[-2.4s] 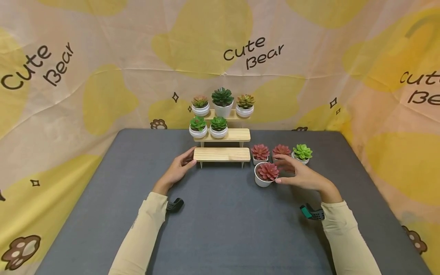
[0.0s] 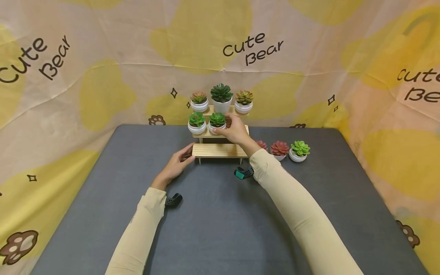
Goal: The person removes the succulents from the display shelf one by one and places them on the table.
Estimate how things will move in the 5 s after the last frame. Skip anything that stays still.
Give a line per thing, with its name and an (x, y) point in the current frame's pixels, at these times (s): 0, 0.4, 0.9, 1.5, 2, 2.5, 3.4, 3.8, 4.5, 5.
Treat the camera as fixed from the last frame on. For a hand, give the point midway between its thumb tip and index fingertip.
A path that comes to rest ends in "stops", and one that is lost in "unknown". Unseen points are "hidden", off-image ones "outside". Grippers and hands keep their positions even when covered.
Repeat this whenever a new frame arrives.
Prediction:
green rosette succulent in ribbed white pot: (217, 124) (220, 124) (230, 127) (252, 138) (269, 147) (286, 156) (291, 166) (289, 169) stops
right hand: (215, 122) (218, 122) (227, 126) (251, 138) (269, 146) (285, 156) (292, 165) (289, 168) stops

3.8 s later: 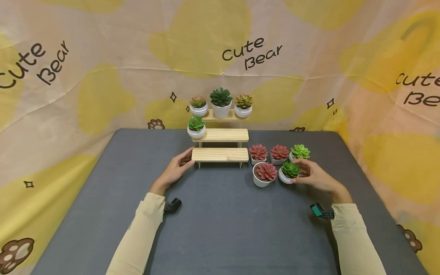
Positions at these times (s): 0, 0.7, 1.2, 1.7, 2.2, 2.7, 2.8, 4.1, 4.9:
right hand: (289, 172) (287, 173) (287, 173) (294, 168) (283, 149) (235, 138) (227, 137) (195, 125) (196, 126)

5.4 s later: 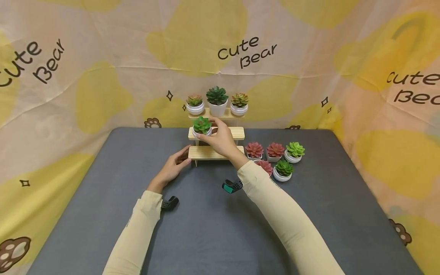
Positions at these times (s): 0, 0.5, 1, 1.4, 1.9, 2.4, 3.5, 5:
broad-leaved green succulent in ribbed white pot: (202, 128) (212, 132) (226, 137) (239, 142) (265, 148) (282, 152) (310, 162) (303, 170)
right hand: (199, 126) (209, 131) (223, 137) (237, 142) (262, 147) (280, 153) (308, 163) (302, 172)

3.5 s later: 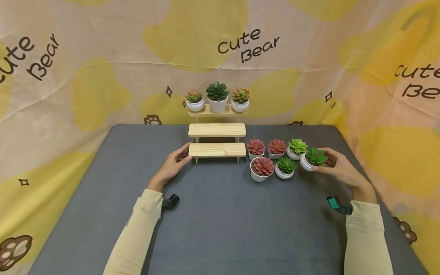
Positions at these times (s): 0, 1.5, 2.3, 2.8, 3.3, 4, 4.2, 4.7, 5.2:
broad-leaved green succulent in ribbed white pot: (313, 160) (306, 169) stops
right hand: (311, 161) (305, 170) (312, 163) (316, 148) (298, 146) (263, 114) (254, 108) (245, 100) (238, 99)

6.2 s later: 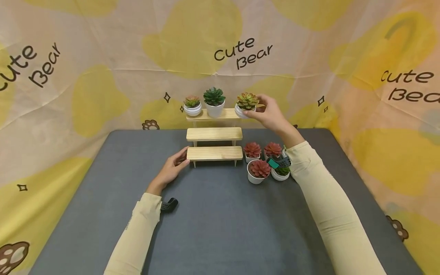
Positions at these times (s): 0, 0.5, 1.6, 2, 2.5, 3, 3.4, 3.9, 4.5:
yellow-orange succulent in ribbed white pot: (246, 105) (257, 120) (269, 156) (271, 165) (266, 175) (268, 188) (267, 190) (264, 194) (264, 194)
right hand: (245, 106) (255, 120) (268, 157) (270, 165) (263, 175) (266, 187) (265, 192) (262, 195) (261, 195)

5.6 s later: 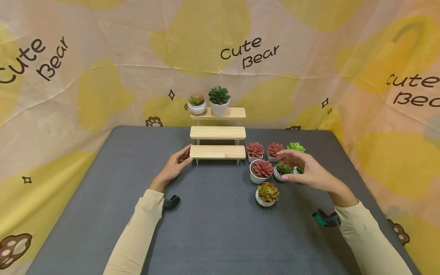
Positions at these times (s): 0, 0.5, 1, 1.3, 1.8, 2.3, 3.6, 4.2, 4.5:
large dark green succulent in tall white pot: (219, 101) (219, 101) (219, 101) (219, 101) (219, 101) (219, 101) (251, 110) (274, 130) (281, 142)
right hand: (277, 165) (258, 136) (241, 116) (235, 104) (223, 99) (219, 99) (251, 108) (273, 129) (282, 140)

